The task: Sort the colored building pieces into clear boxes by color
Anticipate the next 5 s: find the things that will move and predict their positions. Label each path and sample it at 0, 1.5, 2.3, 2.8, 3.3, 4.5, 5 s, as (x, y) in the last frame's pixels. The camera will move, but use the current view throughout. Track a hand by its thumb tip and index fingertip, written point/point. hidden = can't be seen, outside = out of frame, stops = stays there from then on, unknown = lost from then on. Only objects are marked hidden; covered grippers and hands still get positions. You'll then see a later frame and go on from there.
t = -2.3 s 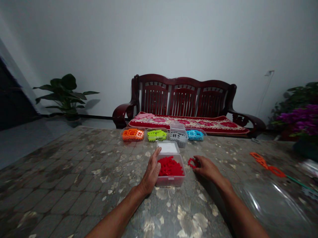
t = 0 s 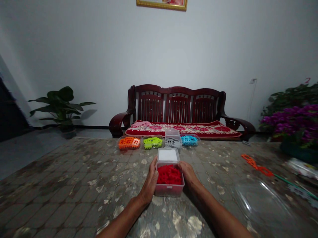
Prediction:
clear hinged box of red pieces: (169, 179) (206, 171) (213, 149) (216, 151) stops
clear box of green pieces: (153, 142) (153, 142) (153, 142) (153, 142) (153, 142) (153, 144) (164, 170)
left hand: (156, 170)/(156, 157) (164, 184)/(169, 181) (165, 186)/(171, 179) (167, 184)/(170, 177) (168, 184)/(171, 175) (148, 147)/(151, 147) (161, 177)/(163, 176)
right hand: (177, 164)/(177, 170) (213, 176)/(212, 177) (220, 152)/(217, 149) (185, 173)/(181, 169) stops

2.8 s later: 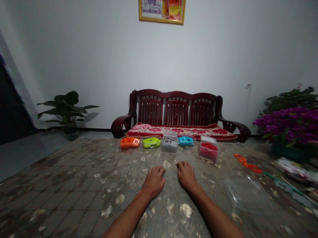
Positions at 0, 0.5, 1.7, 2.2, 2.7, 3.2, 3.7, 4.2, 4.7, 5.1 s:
clear box of green pieces: (152, 142) (152, 142) (151, 143) (160, 165) (167, 171) (168, 171) (168, 172) (167, 171) (165, 171) (164, 170)
clear plastic lid: (246, 192) (246, 192) (246, 192) (246, 192) (246, 192) (248, 201) (213, 159) (172, 146) (164, 165) (164, 166)
left hand: (162, 178)/(166, 172) (163, 178)/(166, 171) (147, 146)/(149, 146) (157, 172)/(159, 171) (159, 181)/(161, 165) (159, 176)/(161, 166) (159, 174)/(162, 166) (157, 172)/(158, 161) (155, 168)/(156, 158) (154, 168)/(157, 159)
right hand: (179, 169)/(176, 166) (179, 168)/(176, 166) (180, 168)/(177, 167) (180, 169)/(176, 167) (231, 188)/(223, 170) (236, 189)/(233, 183) (211, 165)/(211, 165) (179, 145)/(176, 142) (174, 165)/(171, 162) (173, 166)/(173, 159)

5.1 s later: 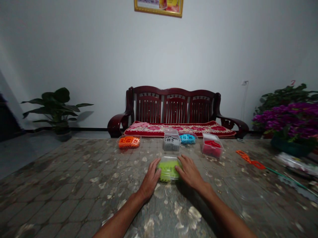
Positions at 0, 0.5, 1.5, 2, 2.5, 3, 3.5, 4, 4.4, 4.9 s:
clear box of green pieces: (169, 171) (171, 170) (173, 172) (184, 170) (210, 166) (226, 168) (240, 165) stops
clear box of orange pieces: (129, 142) (129, 142) (129, 142) (129, 142) (129, 142) (129, 142) (129, 142) (131, 144) (159, 159) (171, 166)
clear plastic lid: (169, 167) (171, 167) (173, 168) (184, 165) (210, 163) (227, 165) (241, 162) stops
clear plastic lid: (247, 196) (247, 196) (247, 196) (247, 196) (247, 196) (247, 196) (247, 196) (247, 196) (247, 196) (240, 199)
left hand: (159, 169)/(160, 160) (163, 168)/(166, 157) (163, 170)/(162, 159) (175, 175)/(173, 163) (193, 179)/(195, 169) (170, 177)/(174, 176) (134, 154)/(139, 146) (137, 150)/(139, 149) (167, 170)/(170, 168) (165, 176)/(171, 173)
right hand: (178, 166)/(177, 158) (177, 167)/(177, 158) (186, 171)/(185, 160) (228, 188)/(229, 183) (214, 176)/(211, 171) (220, 174)/(221, 173) (234, 175)/(233, 171) (244, 197)/(241, 187) (250, 198)/(257, 189) (246, 214)/(234, 184)

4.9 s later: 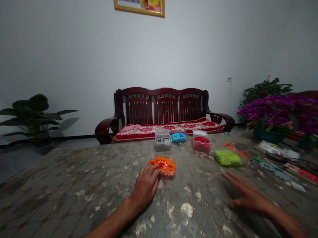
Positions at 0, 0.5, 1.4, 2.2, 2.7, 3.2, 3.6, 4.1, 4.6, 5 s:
clear box of orange pieces: (162, 167) (162, 166) (161, 168) (160, 166) (162, 165) (162, 166) (162, 167) (169, 164) (187, 164) (189, 163)
clear plastic lid: (225, 190) (218, 177) (178, 166) (161, 161) (162, 161) (161, 162) (162, 163) (170, 160) (188, 161) (190, 160)
clear plastic lid: hidden hidden (231, 200) (231, 200) (231, 200) (231, 200) (231, 200) (231, 200) (231, 200) (227, 207)
left hand: (156, 178)/(162, 174) (152, 179)/(158, 174) (150, 177)/(155, 169) (160, 161)/(161, 153) (160, 162)/(161, 155) (159, 163)/(160, 156) (154, 161)/(156, 153) (164, 170)/(162, 158) (189, 194)/(193, 194) (228, 235)/(226, 216)
right hand: (234, 202)/(222, 176) (213, 181)/(210, 167) (187, 168)/(179, 162) (164, 166)/(160, 165) (164, 162)/(164, 154) (165, 162)/(164, 155) (170, 161)/(168, 154) (213, 200)/(202, 179) (192, 172)/(190, 170) (193, 170)/(192, 169)

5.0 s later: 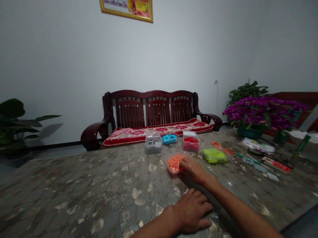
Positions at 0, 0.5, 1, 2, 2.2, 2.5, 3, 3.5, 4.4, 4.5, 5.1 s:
clear box of orange pieces: (178, 164) (202, 169) (222, 174) (227, 174) stops
clear box of blue pieces: (169, 139) (169, 139) (169, 139) (169, 139) (169, 140) (170, 144) (168, 161) (164, 168) (166, 166) stops
clear plastic lid: (178, 161) (202, 166) (223, 171) (228, 171) stops
clear plastic lid: (209, 202) (177, 197) (142, 182) (141, 173) (141, 173) (140, 174) (135, 175) (133, 167) (164, 161) stops
left hand: (214, 229)/(212, 211) (169, 218)/(169, 213) (139, 180)/(143, 181) (141, 183)/(141, 184) (140, 181)/(141, 183) (140, 180)/(141, 182) (138, 177)/(139, 179) (130, 174)/(131, 177) (165, 166)/(163, 158) stops
right hand: (182, 170)/(181, 170) (214, 176)/(209, 177) (236, 185)/(229, 180) (169, 143)/(166, 141) (170, 141)/(169, 141) (172, 146)/(171, 146) (168, 168)/(166, 169) (182, 161)/(179, 160) (174, 164)/(171, 161) (175, 164)/(172, 158) (167, 159)/(165, 156)

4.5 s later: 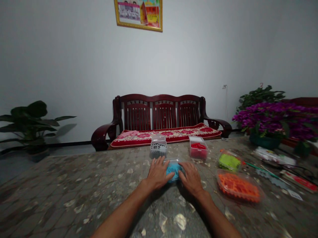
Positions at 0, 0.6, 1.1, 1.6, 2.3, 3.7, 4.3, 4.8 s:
clear hinged box of red pieces: (199, 150) (199, 150) (199, 150) (199, 150) (199, 150) (201, 158) (185, 173) (170, 186)
clear box of blue pieces: (173, 172) (170, 171) (170, 172) (169, 172) (170, 173) (178, 154) (179, 150) (179, 150)
clear plastic lid: (172, 167) (171, 167) (170, 168) (169, 169) (170, 168) (178, 152) (179, 148) (179, 148)
left hand: (173, 173)/(169, 161) (171, 172)/(169, 162) (171, 172)/(169, 162) (168, 169)/(167, 161) (166, 167)/(165, 160) (175, 164)/(178, 161) (168, 165)/(171, 162) (156, 179)/(156, 169)
right hand: (181, 170)/(178, 164) (172, 165)/(170, 161) (173, 165)/(171, 161) (172, 165)/(171, 162) (175, 161)/(173, 158) (201, 158)/(197, 156) (176, 174)/(171, 170) (196, 155)/(198, 149)

